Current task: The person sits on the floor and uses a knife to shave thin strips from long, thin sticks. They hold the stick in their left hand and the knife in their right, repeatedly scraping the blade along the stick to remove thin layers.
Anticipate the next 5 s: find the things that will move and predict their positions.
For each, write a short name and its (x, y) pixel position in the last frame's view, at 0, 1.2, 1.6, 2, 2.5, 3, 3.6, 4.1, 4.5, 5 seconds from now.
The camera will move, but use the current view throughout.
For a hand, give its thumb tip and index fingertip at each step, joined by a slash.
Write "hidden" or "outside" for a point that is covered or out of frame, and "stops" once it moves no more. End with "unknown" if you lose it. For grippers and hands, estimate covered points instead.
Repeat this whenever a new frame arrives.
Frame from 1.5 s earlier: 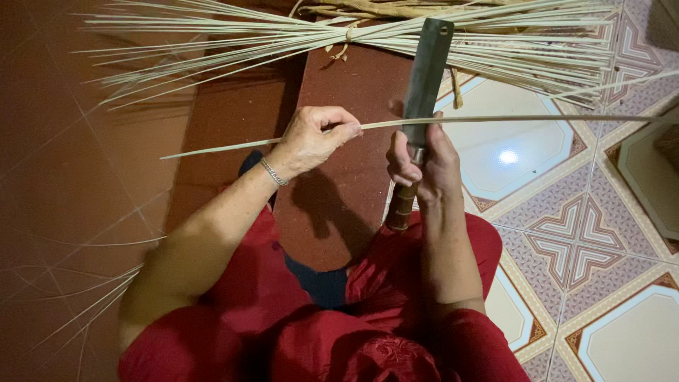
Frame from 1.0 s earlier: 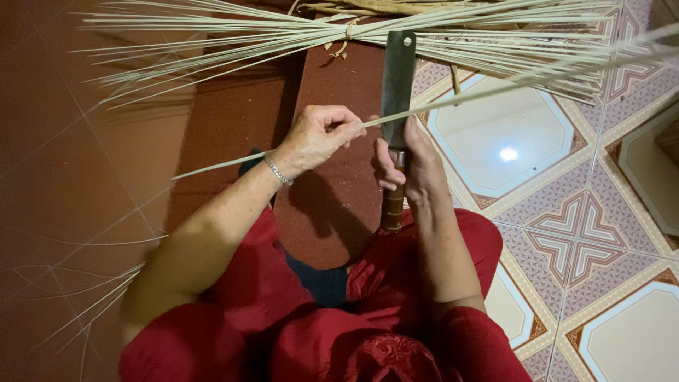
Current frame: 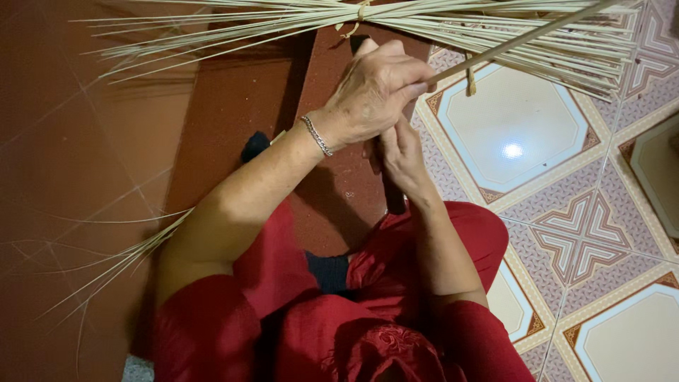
knife with wooden handle: (386, 170) hidden (310, 125) (348, 118) (399, 121) (391, 116) (431, 106) (360, 141) (394, 125) (387, 141)
long thin bamboo stick: (488, 55) hidden hidden hidden (213, 142) (238, 189) (258, 160) (320, 152) (206, 153) (169, 208)
right hand: (385, 122)/(372, 126) (325, 142)/(321, 134) (319, 140)/(316, 118) (348, 124)/(349, 108) (395, 107)/(383, 103) (387, 103)/(371, 108) (421, 95)/(409, 97) (346, 136)/(334, 133) (377, 118)/(369, 123) (372, 137)/(372, 131)

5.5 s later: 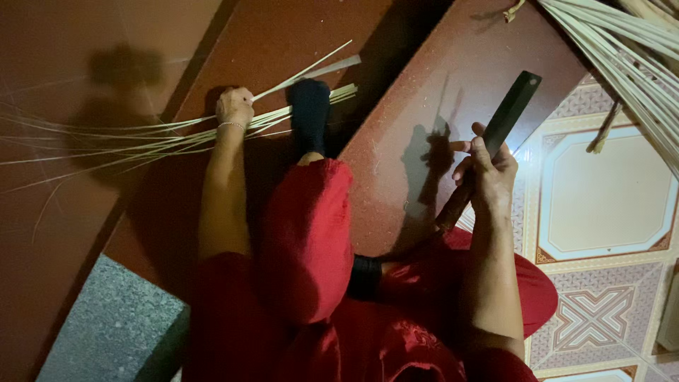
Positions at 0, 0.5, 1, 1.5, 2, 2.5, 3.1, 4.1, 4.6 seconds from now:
knife with wooden handle: (489, 146) (499, 145) (563, 162) (622, 170) (627, 168) (623, 170) (617, 167) (623, 158) outside
long thin bamboo stick: hidden hidden hidden hidden outside (427, 6) (309, 42) (306, 5) (378, 36)
left hand: (248, 104)/(253, 101) (257, 116)/(257, 114) (351, 56)/(353, 53) outside outside (396, 16)/(399, 9) (256, 94)/(253, 79) (319, 7)/(311, 12) (381, 38)/(374, 37)
right hand: (478, 138)/(478, 126) (486, 136)/(485, 123) (610, 159)/(569, 135) (671, 179)/(647, 145) outside/(654, 142) (675, 177)/(644, 144) (669, 168)/(637, 142) (667, 157)/(640, 131) outside

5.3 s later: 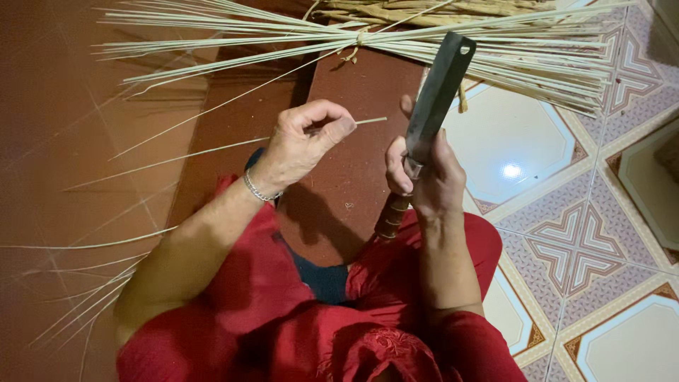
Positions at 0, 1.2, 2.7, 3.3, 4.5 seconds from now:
knife with wooden handle: (422, 138) (394, 152) (393, 157) (391, 155) (385, 153)
long thin bamboo stick: (233, 144) (230, 157) (229, 151) (227, 149) (238, 166)
left hand: (351, 125)/(352, 123) (356, 141)/(355, 142) (359, 145)/(357, 146) (357, 142)/(354, 143) (359, 144)/(349, 147)
right hand: (450, 131)/(407, 99) (415, 151)/(372, 129) (413, 158)/(371, 138) (411, 157)/(372, 137) (400, 151)/(362, 138)

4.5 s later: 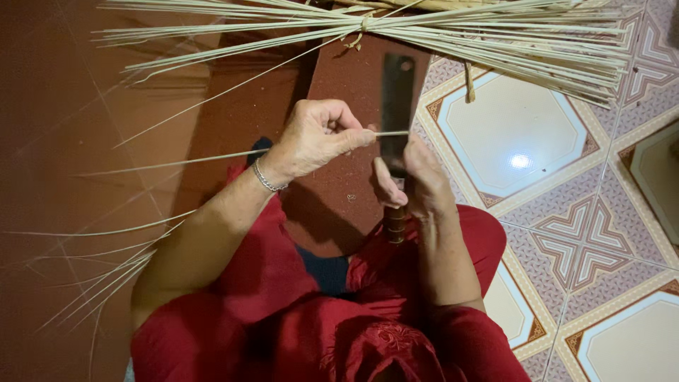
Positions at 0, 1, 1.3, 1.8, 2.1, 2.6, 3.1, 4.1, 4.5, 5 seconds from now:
knife with wooden handle: (396, 146) (392, 146) (442, 128) (389, 138) (448, 121) (382, 147) (431, 128) (418, 141) (381, 149) (442, 130)
long thin bamboo stick: (244, 154) (315, 146) (348, 126) (375, 119) (408, 109) (380, 127) (391, 114) (408, 123) (403, 126) (403, 115)
left hand: (369, 136)/(359, 138) (373, 131)/(361, 113) (353, 127)/(339, 137) (369, 120)/(355, 115) (335, 127)/(323, 136) (367, 129)/(354, 136) (334, 128)/(327, 139) (349, 138)/(343, 143) (368, 138)/(359, 145) (346, 130)/(343, 135)
right hand: (412, 145)/(373, 130) (409, 138)/(381, 139) (464, 119)/(421, 101) (406, 125)/(380, 120) (473, 113)/(432, 96) (397, 134)/(373, 134) (455, 115)/(412, 102) (432, 129)/(397, 128) (397, 139)/(373, 135) (466, 118)/(421, 110)

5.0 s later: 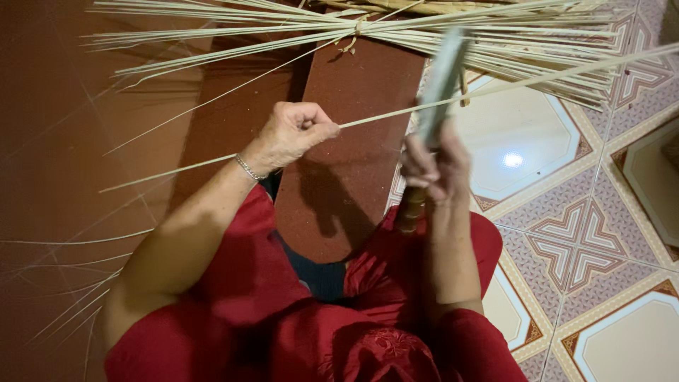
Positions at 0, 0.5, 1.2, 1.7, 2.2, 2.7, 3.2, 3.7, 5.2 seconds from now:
knife with wooden handle: (431, 127) (373, 146) (408, 133) (369, 147) (376, 143) (415, 131) (375, 143) (388, 135) (355, 170)
long thin bamboo stick: (393, 114) (397, 119) (398, 117) (400, 116) (409, 113) (426, 105) (437, 100) (467, 84) (471, 87)
left hand: (336, 130)/(332, 134) (349, 134)/(345, 138) (332, 137)/(328, 139) (344, 135)/(342, 139) (332, 135)/(329, 140) (320, 140)/(318, 141) (327, 141)/(328, 145) (321, 134)/(323, 145) (381, 131)/(376, 102)
right hand: (453, 115)/(409, 108) (388, 135)/(352, 128) (420, 126)/(377, 117) (386, 137)/(361, 136) (390, 129)/(350, 121) (431, 118)/(401, 117) (390, 129)/(347, 128) (399, 118)/(375, 126) (346, 140)/(344, 154)

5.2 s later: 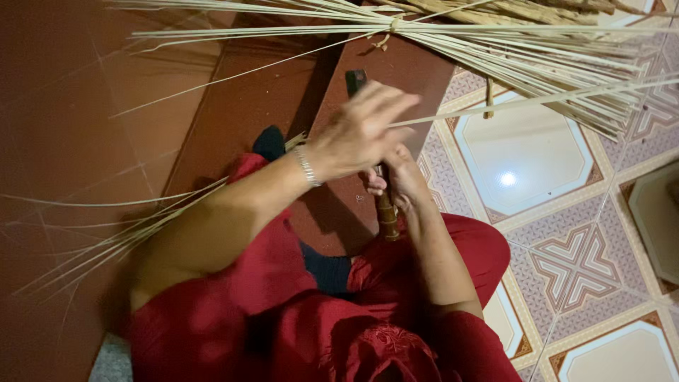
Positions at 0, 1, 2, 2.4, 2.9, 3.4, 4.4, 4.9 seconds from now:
knife with wooden handle: (378, 170) (316, 174) (482, 139) (467, 134) (487, 128) (494, 129) (464, 160) (462, 170)
long thin bamboo stick: (509, 104) hidden (300, 27) (282, 26) (307, 70) (300, 98) (283, 99) (282, 100)
thin split bamboo strip: hidden hidden (235, 40) (220, 37) (292, 76) (268, 83) stops
left hand: (414, 134)/(415, 105) (363, 28)/(372, 55) (334, 40)/(336, 37) (336, 41)/(336, 41) (363, 75)/(366, 83) (422, 119)/(421, 109) (443, 131)/(439, 126) (437, 137)/(432, 135)
right hand: (374, 139)/(369, 152) (318, 175)/(316, 165) (510, 135)/(477, 99) (495, 130)/(462, 96) (513, 121)/(483, 99) (526, 126)/(478, 110) (488, 164)/(447, 127) (490, 179)/(445, 133)

